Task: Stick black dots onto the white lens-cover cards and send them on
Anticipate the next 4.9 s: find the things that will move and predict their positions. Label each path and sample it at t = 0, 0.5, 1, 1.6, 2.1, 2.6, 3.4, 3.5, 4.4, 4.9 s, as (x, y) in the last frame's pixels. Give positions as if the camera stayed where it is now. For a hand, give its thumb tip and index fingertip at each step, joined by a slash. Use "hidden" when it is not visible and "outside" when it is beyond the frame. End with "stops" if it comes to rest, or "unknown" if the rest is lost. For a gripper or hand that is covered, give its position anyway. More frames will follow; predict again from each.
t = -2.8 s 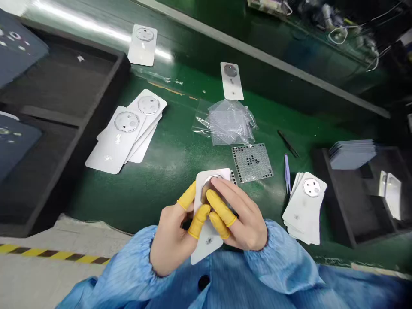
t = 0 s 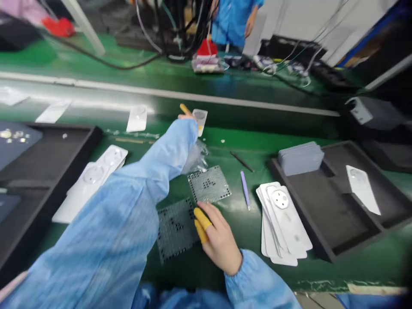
white lens-cover card: (200, 122) (190, 114) (184, 158) (173, 236) (175, 230) (178, 233) (182, 238) (182, 237) (140, 236) (168, 243)
clear sheet of black dots: (178, 229) (166, 235) (155, 229) (149, 234) (162, 230) (160, 210) (160, 210) (160, 210) (161, 222) (162, 228)
right hand: (202, 228)/(191, 217) (180, 237)/(174, 222) (177, 242)/(166, 228) (156, 238)/(146, 233) (161, 228)/(153, 226) (168, 211)/(166, 210) (153, 250)/(136, 232) (153, 248)/(136, 232) (166, 232)/(162, 211) (167, 242)/(156, 231)

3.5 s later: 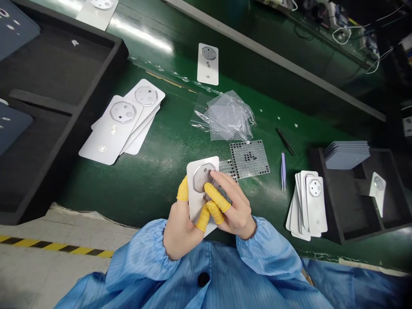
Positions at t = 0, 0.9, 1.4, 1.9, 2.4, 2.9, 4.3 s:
white lens-cover card: (203, 197) (165, 186) (189, 198) (192, 199) (198, 201) (204, 205) (212, 211)
clear sheet of black dots: (227, 172) (216, 184) (216, 189) (220, 186) (223, 172) stops
left hand: (209, 205)/(194, 172) (177, 186)/(160, 158) (207, 187)/(206, 186) (200, 192)/(205, 182) unknown
right hand: (212, 207)/(206, 189) (215, 193)/(219, 173) (219, 203)/(214, 191) (207, 186)/(201, 181) (217, 176)/(213, 175) (213, 204)/(205, 191) (223, 197)/(217, 178)

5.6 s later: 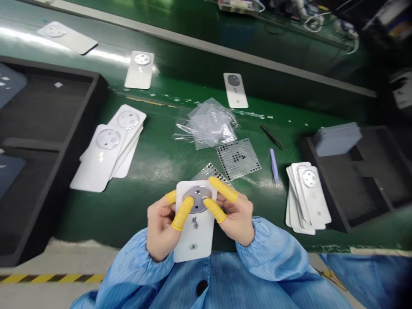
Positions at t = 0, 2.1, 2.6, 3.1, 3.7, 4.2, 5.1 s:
white lens-cover card: (194, 220) hidden hidden (300, 200) stops
white lens-cover card: (236, 90) hidden hidden hidden (167, 193) (155, 200) (166, 217)
clear sheet of black dots: (211, 175) (211, 175) (202, 191) (195, 199) (194, 195) (190, 198) (161, 202)

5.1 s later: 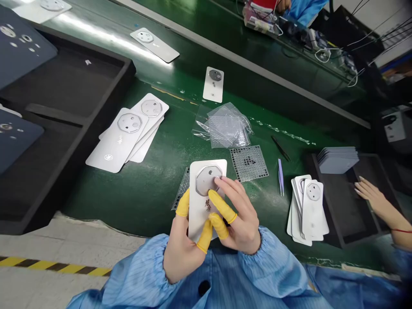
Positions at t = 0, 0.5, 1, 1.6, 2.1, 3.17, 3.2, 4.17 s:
white lens-cover card: (206, 200) (204, 198) (140, 186) (186, 200) (188, 203) (202, 204) (202, 204) (207, 216)
clear sheet of black dots: (183, 191) (183, 191) (194, 192) (207, 181) (212, 187) (223, 176) stops
left hand: (213, 218)/(196, 184) (210, 219)/(196, 185) (156, 197)/(146, 177) (193, 203)/(193, 198) (188, 208)/(195, 199) (200, 220)/(202, 199) (200, 220)/(202, 199) (212, 197)/(210, 188)
right hand: (217, 213)/(209, 196) (213, 213)/(209, 189) (206, 201)/(205, 183) (213, 196)/(207, 185) (203, 191)/(199, 192) (208, 209)/(201, 190) (208, 209)/(201, 190) (217, 197)/(221, 165)

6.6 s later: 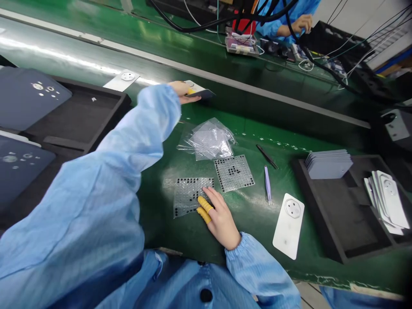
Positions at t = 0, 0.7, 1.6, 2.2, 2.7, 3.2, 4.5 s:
white lens-cover card: (198, 91) (176, 209) (149, 214) (176, 216) (179, 214) hidden (153, 204)
clear sheet of black dots: (192, 197) (185, 191) (186, 188) (186, 188) (186, 188) (186, 194) (175, 207)
left hand: (196, 85)/(194, 83) (178, 216)/(180, 210) (148, 219)/(145, 201) (169, 226)/(155, 199) (173, 227)/(161, 198) unknown
right hand: (201, 211)/(197, 202) (199, 206)/(192, 193) (183, 207)/(178, 206) (172, 223)/(162, 209) (173, 223)/(161, 204) (185, 209)/(178, 195) (178, 196)/(172, 190)

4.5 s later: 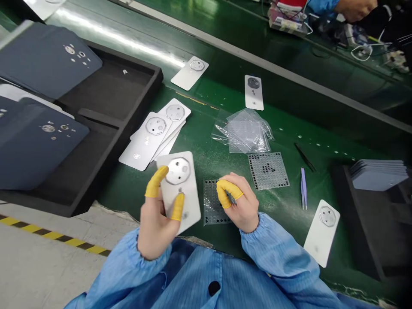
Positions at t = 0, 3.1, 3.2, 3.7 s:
white lens-cover card: (180, 191) (321, 230) stops
white lens-cover card: (254, 92) (189, 112) (182, 169) (207, 208)
clear sheet of black dots: (218, 202) (220, 199) (223, 197) (228, 206)
left hand: (182, 195)/(164, 168) (213, 130)/(199, 111) (195, 175)/(189, 170) (218, 208)/(216, 207)
right hand: (219, 190)/(216, 184) (225, 217)/(219, 213) (232, 217)/(224, 208) (244, 213)/(234, 204)

